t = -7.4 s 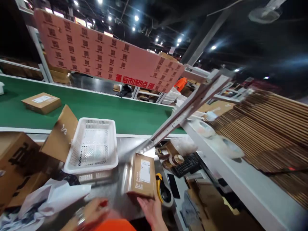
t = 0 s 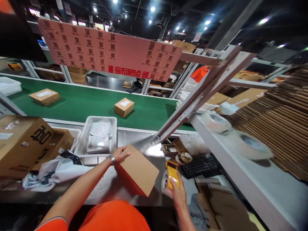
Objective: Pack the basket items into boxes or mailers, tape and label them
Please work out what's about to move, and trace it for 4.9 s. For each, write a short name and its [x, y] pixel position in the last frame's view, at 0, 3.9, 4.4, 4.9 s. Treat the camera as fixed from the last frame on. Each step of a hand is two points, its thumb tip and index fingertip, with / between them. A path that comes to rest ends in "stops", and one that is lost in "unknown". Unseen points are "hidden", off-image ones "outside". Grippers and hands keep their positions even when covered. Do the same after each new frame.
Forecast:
red-sided cardboard carton: [136, 170] [142, 155] stops
left hand: [131, 154]/[131, 149] [124, 173]/[129, 160] [108, 135]/[105, 135] [98, 131]/[98, 131]

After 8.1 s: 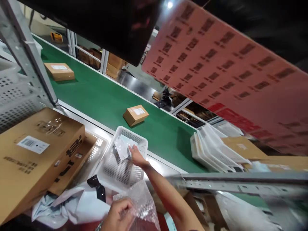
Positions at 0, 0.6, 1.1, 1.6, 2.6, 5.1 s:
clear bubble wrap pouch: hidden [132, 190] [134, 209] outside outside outside
light blue product box: [129, 144] [126, 146] [137, 148] outside outside [182, 226]
right hand: [132, 160]/[128, 150] [127, 152]/[131, 142] [142, 156]/[144, 144] outside outside/[171, 210] outside

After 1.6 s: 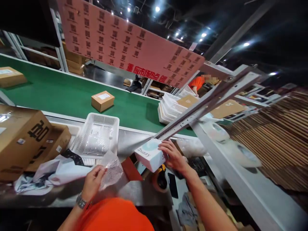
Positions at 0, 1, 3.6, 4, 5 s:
clear bubble wrap pouch: [111, 170] [134, 186] [113, 167] [118, 172] [125, 180]
light blue product box: [150, 154] [141, 163] [143, 157] stops
small white bottle: hidden hidden [128, 162] [130, 169] [139, 168]
left hand: [106, 167]/[106, 174] [129, 182]/[130, 185] [115, 154]/[113, 163] [119, 159]/[116, 167] [124, 163]/[123, 168]
right hand: [165, 155]/[157, 150] [145, 166]/[140, 155] [126, 167]/[124, 158] [129, 175]/[129, 163] [124, 179]/[126, 165]

